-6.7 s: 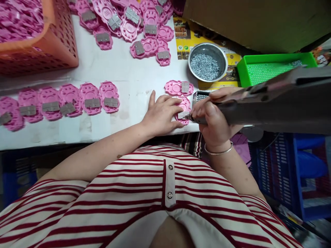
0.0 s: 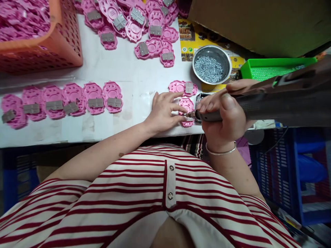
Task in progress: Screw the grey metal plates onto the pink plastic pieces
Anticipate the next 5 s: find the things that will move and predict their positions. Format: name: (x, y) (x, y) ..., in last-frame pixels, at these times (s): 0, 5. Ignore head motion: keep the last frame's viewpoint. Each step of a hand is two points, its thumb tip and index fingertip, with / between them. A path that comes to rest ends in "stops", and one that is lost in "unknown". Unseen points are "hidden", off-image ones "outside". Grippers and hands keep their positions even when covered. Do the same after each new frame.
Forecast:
electric screwdriver: (264, 102) (288, 102)

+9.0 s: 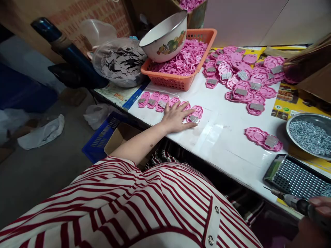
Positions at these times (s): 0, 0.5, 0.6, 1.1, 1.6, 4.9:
pink plastic piece with metal plate: (195, 116) (209, 129) (216, 137) (244, 169) (243, 170) (244, 173)
pink plastic piece with metal plate: (184, 110) (197, 121) (204, 127) (231, 154) stops
pink plastic piece with metal plate: (174, 105) (186, 114) (193, 119) (222, 143) (225, 145) (226, 146)
left hand: (197, 125)/(195, 110) (210, 141)/(209, 122) (216, 150)/(217, 129) (243, 187)/(246, 161) (237, 179)/(244, 173) (245, 181)/(242, 175)

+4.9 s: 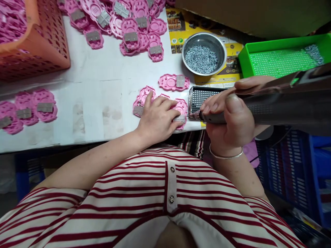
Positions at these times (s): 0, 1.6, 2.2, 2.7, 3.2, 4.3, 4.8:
electric screwdriver: (269, 105) hidden hidden (279, 103) (287, 120) (277, 117) (273, 114)
left hand: (182, 120)/(180, 116) (181, 120)/(181, 117) (181, 120)/(181, 118) (181, 121)/(183, 116) (183, 121)/(182, 123) (179, 121)/(178, 124) (177, 120)/(179, 124)

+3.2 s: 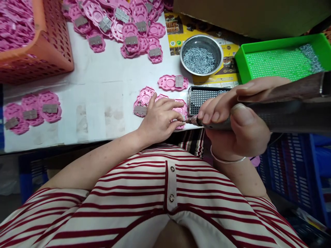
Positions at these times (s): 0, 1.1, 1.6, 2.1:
electric screwdriver: (272, 112) (265, 111) (262, 108) (260, 106)
right hand: (233, 108)/(222, 120) (224, 111)/(222, 106) unknown

